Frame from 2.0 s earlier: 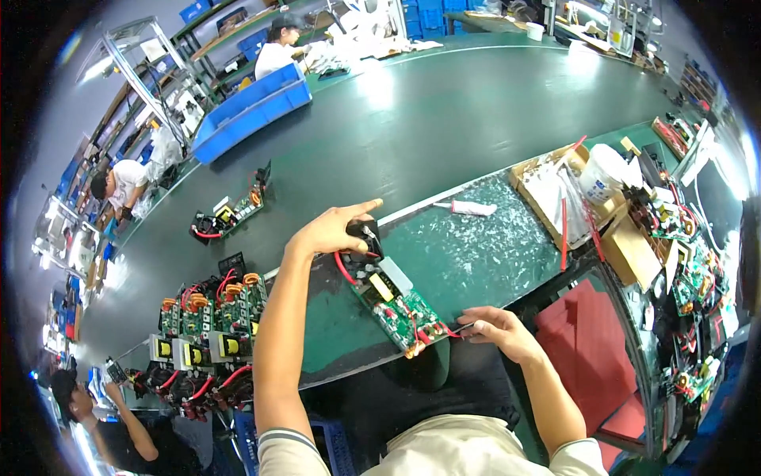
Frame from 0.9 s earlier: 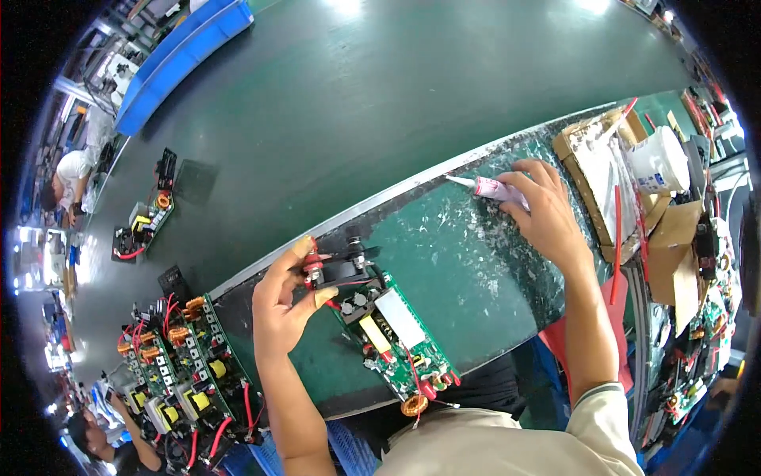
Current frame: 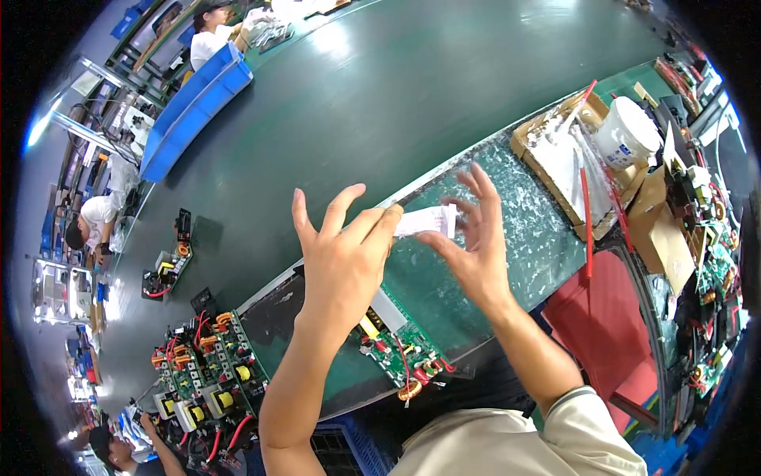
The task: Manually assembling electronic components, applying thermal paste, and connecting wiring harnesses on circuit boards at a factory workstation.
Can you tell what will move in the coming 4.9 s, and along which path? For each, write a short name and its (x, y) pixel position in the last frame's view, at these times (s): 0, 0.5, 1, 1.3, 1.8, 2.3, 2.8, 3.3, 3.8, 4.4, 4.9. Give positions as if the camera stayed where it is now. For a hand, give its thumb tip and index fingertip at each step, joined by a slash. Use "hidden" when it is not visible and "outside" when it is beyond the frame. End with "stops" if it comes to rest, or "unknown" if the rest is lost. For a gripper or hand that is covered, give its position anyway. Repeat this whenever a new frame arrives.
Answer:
green circuit board with fan: (390, 333) (390, 333) (378, 323) (376, 317) (375, 314) (373, 310) (371, 306) (364, 335) (372, 346) (337, 337) (314, 368)
white and pink glue tube: (422, 221) (430, 216) (430, 278) (424, 277) (423, 276) (424, 276) (438, 266) (485, 173) (485, 173) (485, 173) hidden
black socket panel: hidden hidden hidden hidden hidden hidden hidden (445, 373) (457, 405) (436, 221) (400, 280)
left hand: (388, 241)/(397, 207) (394, 244)/(394, 202) (350, 292)/(321, 259) stops
right hand: (427, 227)/(462, 172) (456, 198)/(425, 195) (446, 260)/(427, 263) (436, 266)/(421, 264) (438, 262)/(422, 266) (439, 262)/(422, 266) (457, 245)/(436, 252) (497, 338)/(507, 325) (485, 390)/(487, 379) (439, 268)/(429, 251) (416, 282)/(398, 271)

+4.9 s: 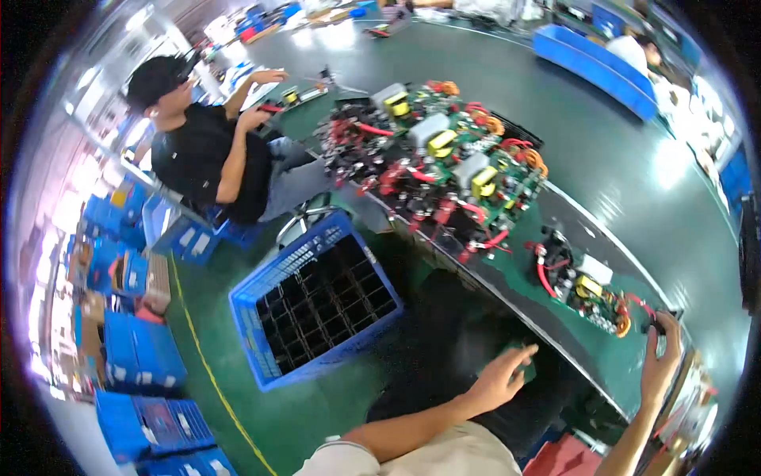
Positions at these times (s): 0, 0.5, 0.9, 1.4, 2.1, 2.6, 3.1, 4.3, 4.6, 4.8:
bundle of red and black wires with white connectors: hidden (336, 125) (336, 125) (336, 125) (336, 125) (351, 126) (354, 123) (365, 135) (365, 132) (359, 132)
left hand: (522, 373)/(535, 345) (469, 344)/(474, 326) (345, 146)/(327, 132) (380, 123)/(369, 109) (376, 126)/(366, 109) (354, 146)/(353, 133) (356, 153)/(357, 139) (348, 124)/(354, 127) (350, 131)/(347, 128) (348, 130)/(345, 127)
right hand: (657, 331)/(661, 318) (624, 222)/(616, 209) (399, 88)/(397, 92) (376, 136)/(359, 119) (385, 132)/(362, 124) (373, 126)/(369, 125) (371, 118)/(367, 119) (394, 128)/(381, 122) (395, 126)/(378, 121) (387, 128)/(368, 121)

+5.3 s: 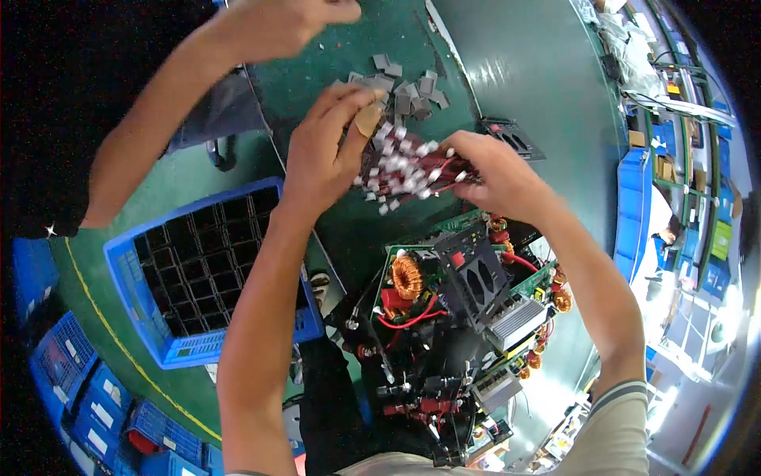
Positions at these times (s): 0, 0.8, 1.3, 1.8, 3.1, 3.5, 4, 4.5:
bundle of red and black wires with white connectors: (414, 169) (447, 142) (621, 161) (559, 449) (479, 443) (483, 452) stops
left hand: (372, 117)/(375, 94) (388, 182)/(392, 163) (389, 182)/(401, 162) (298, 292)/(301, 273) (368, 414)/(375, 407) (368, 415)/(371, 408) (392, 425)/(399, 419) (392, 428)/(399, 421)
right hand: (459, 184)/(447, 153) (470, 183)/(459, 155) (580, 183)/(570, 165) (543, 448)/(546, 445) (462, 435)/(479, 428) (488, 432)/(494, 428) (475, 446)/(482, 444) (504, 463)/(506, 461)

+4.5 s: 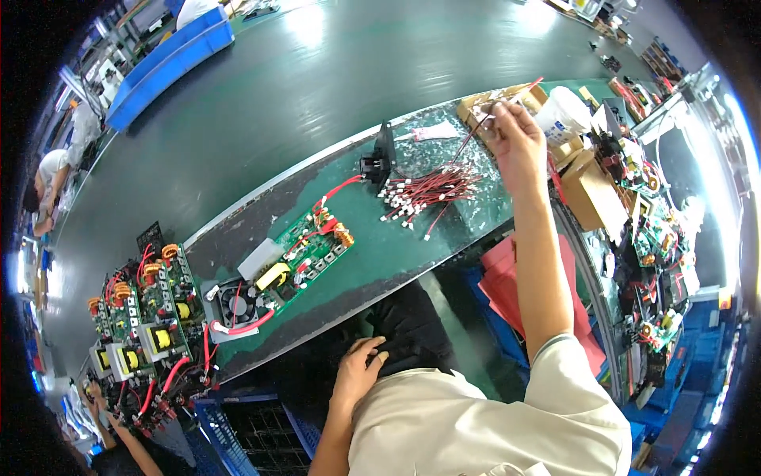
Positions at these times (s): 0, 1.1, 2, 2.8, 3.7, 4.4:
single red and black wire: (472, 133) (91, 167) hidden (481, 193) stops
left hand: (387, 357)/(385, 339) (90, 215)/(94, 194) (332, 280)/(317, 242) (305, 286)/(268, 236) (129, 243)/(133, 209) (273, 259)/(249, 214)
right hand: (498, 110)/(494, 104) (283, 393)/(264, 414) (435, 178)/(439, 180) (346, 236)/(347, 198) (292, 398)/(264, 364) (340, 343)/(342, 338)

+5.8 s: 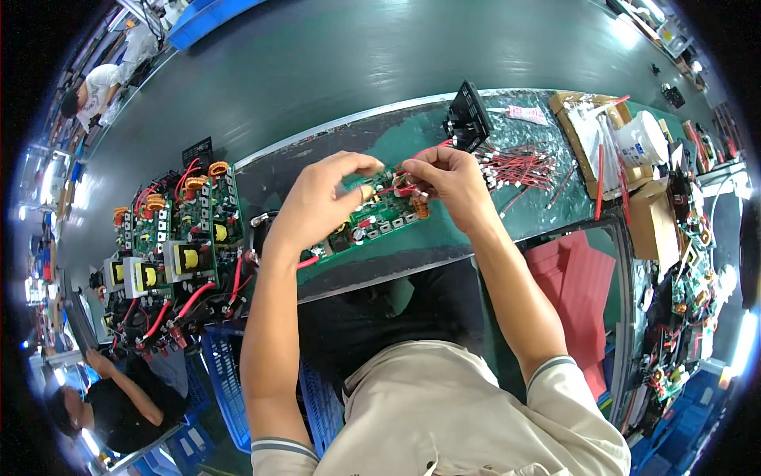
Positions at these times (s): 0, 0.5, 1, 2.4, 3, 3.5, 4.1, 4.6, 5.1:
black socket panel: (467, 118) (467, 118) (467, 118) (436, 138) (434, 139) (437, 137) (456, 169) (450, 180) (428, 145)
left hand: (369, 192)/(376, 167) (372, 168)/(372, 163) (399, 186)/(404, 172) (399, 183)/(406, 166) (401, 184)/(406, 170) (398, 187)/(401, 173) (406, 205)/(414, 189) (407, 187)/(410, 175) (389, 176)/(396, 167)
right hand: (407, 162)/(407, 168) (415, 173)/(406, 178) (426, 169)/(418, 166) (431, 178)/(427, 169) (431, 178)/(425, 169) (434, 171)/(437, 162) (424, 194)/(418, 206) (456, 226)/(462, 232) (417, 173)/(419, 170)

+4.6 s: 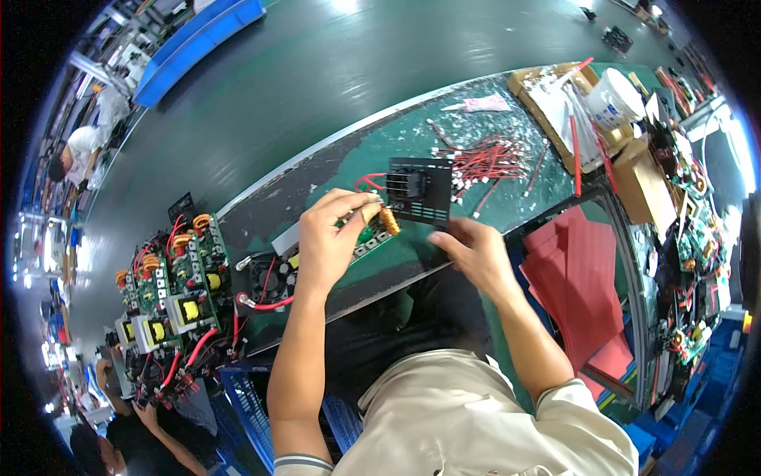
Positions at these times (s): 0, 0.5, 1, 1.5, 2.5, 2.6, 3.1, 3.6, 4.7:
black socket panel: (419, 190) (388, 160) (374, 158) (377, 163) (398, 175) (418, 185) stops
red-handled brush: (575, 155) (575, 155) (575, 155) (575, 155) (575, 155) (575, 155) (595, 129) (598, 146) (631, 155)
left hand: (372, 209)/(373, 196) (354, 202)/(359, 191) (360, 200)/(360, 187) (361, 205)/(363, 192) (359, 292)/(309, 252) (394, 343)/(385, 301) (427, 408)/(445, 371) (433, 376)/(440, 345) (440, 362)/(445, 332)
right hand: (432, 235)/(441, 239) (382, 192)/(385, 188) (391, 197)/(388, 162) (392, 203)/(389, 168) (424, 228)/(415, 196) (527, 141)/(525, 130) (583, 135)/(580, 122) (582, 132)/(584, 124) (605, 143)/(601, 129)

